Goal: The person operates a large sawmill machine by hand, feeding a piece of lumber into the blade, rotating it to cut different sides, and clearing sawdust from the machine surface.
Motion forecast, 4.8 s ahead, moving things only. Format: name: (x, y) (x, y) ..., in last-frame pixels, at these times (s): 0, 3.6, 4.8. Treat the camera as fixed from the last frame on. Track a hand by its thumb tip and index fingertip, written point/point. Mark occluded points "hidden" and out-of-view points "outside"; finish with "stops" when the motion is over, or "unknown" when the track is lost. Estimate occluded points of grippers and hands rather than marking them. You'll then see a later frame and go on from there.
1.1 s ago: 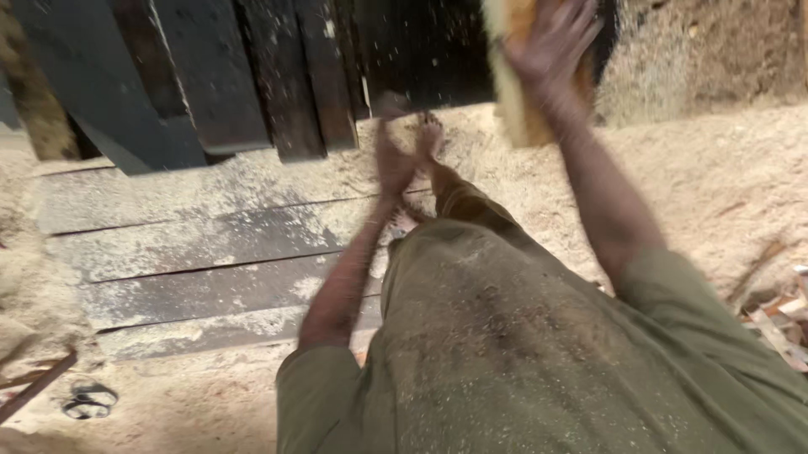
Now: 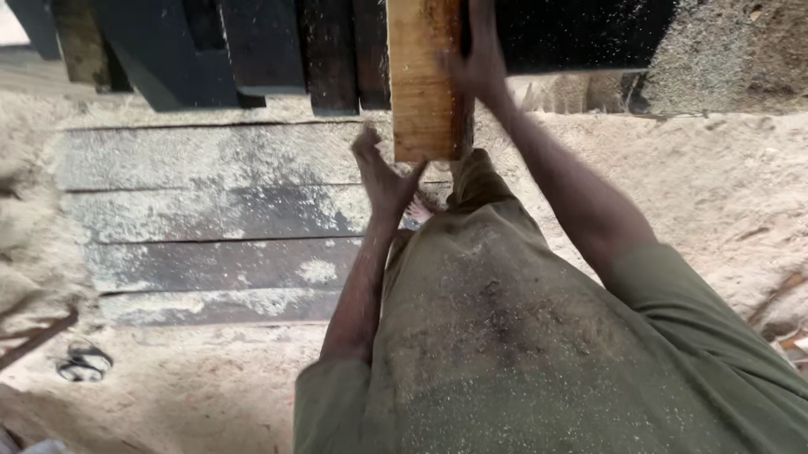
orange-brown sawn lumber piece: hidden (425, 104) outside
left hand: (424, 148)/(370, 118) (419, 163)/(398, 147) (414, 20)/outside

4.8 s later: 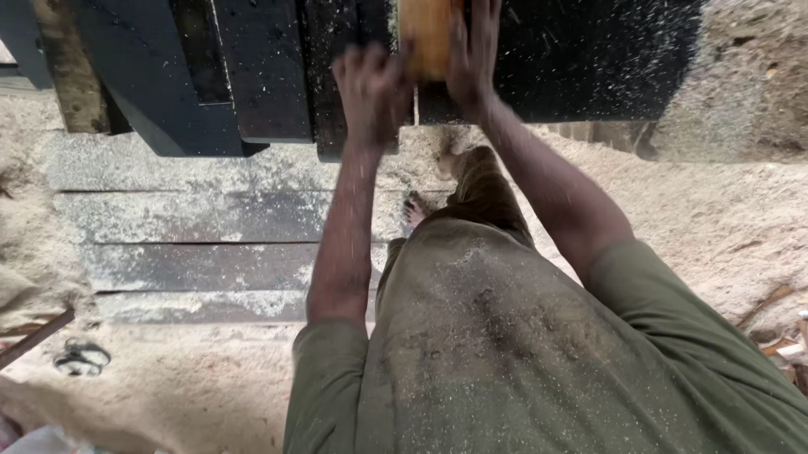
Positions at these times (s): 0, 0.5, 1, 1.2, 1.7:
orange-brown sawn lumber piece: (431, 35) hidden hidden hidden outside
left hand: (421, 63)/(416, 24) (337, 34)/outside (323, 52)/(272, 16) (321, 62)/(274, 30) (316, 60)/(268, 29)

